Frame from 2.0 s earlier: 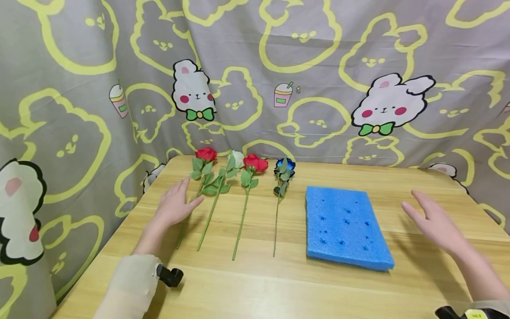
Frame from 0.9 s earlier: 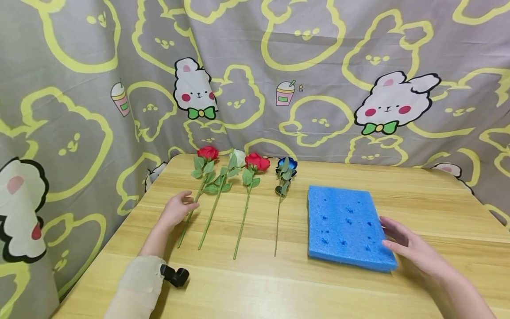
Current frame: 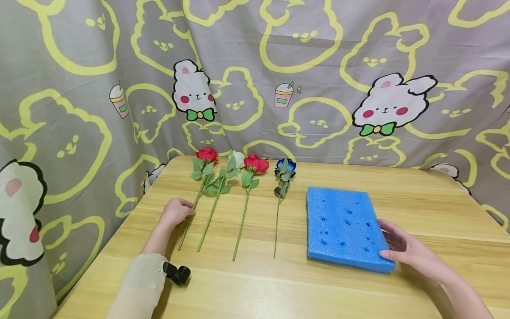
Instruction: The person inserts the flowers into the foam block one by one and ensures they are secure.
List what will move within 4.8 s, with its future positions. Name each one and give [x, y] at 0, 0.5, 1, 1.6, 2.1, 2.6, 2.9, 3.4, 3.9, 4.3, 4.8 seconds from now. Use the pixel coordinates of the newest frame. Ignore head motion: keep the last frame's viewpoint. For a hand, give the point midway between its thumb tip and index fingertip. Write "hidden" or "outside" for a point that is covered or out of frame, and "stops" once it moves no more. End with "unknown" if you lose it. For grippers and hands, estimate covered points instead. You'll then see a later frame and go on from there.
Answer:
red artificial rose: [201, 185] [201, 186] [202, 180] [213, 174] [233, 163] [260, 160] [273, 151] [300, 137] [321, 128] [339, 122] [371, 121]
left hand: [192, 210] [192, 212] [194, 207] [208, 204] [226, 200] [251, 198] [266, 197] [289, 189] [313, 179] [331, 175] [359, 174]

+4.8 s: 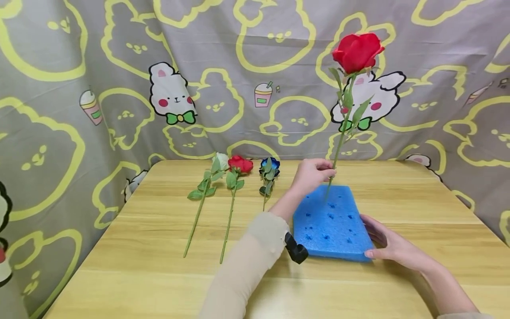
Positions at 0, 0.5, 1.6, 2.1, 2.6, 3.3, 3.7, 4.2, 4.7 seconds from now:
red artificial rose: [346, 118] [355, 118] [358, 126] [356, 129] [362, 133] [366, 135] stops
left hand: [338, 169] [349, 167] [350, 174] [348, 176] [349, 181] [349, 184] [345, 180] [332, 178] [301, 180]

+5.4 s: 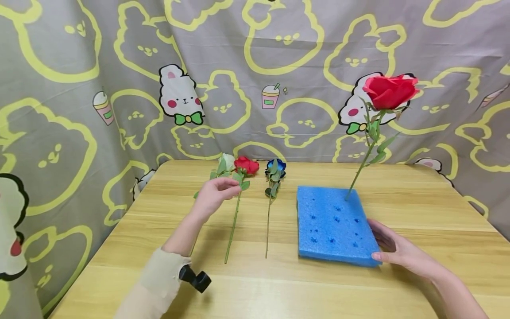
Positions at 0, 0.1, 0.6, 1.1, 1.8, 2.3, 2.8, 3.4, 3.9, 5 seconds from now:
white artificial rose: [219, 175] [219, 175] [219, 175] [219, 175] [212, 192] [212, 194] [211, 195] [212, 184] [225, 172] [269, 136]
left hand: [240, 188] [232, 189] [205, 198] [201, 207] [205, 212] [206, 218] [206, 217] [210, 208] [222, 203] [271, 175]

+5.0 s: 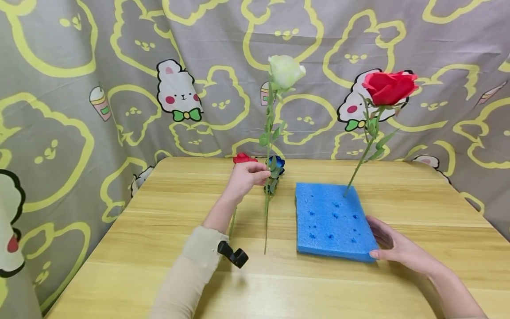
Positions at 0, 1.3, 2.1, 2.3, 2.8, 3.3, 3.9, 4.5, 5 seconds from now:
white artificial rose: [269, 131] [318, 114] [327, 118] [330, 121] [330, 124] [328, 128] stops
left hand: [270, 172] [316, 162] [322, 162] [324, 164] [324, 168] [321, 174] [321, 177] [321, 178] [313, 180]

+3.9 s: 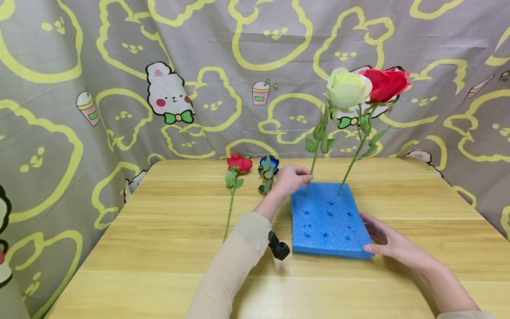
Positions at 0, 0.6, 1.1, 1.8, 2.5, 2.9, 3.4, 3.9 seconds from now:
left hand: [314, 176] [314, 177] [306, 179] [270, 182] [243, 191] [231, 196] [227, 204] [229, 210]

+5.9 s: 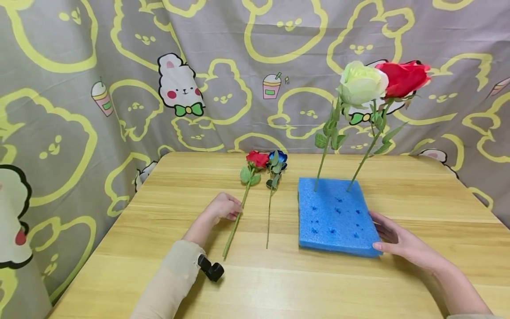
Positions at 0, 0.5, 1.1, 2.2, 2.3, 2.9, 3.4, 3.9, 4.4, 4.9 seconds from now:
red artificial rose: [246, 192] [243, 185] [244, 172] [269, 148] [273, 145] [309, 142] [343, 142] [379, 146] [404, 151] [394, 148]
left hand: [242, 210] [241, 205] [245, 197] [272, 183] [276, 182] [307, 182] [337, 186] [367, 191] [386, 195] [385, 187]

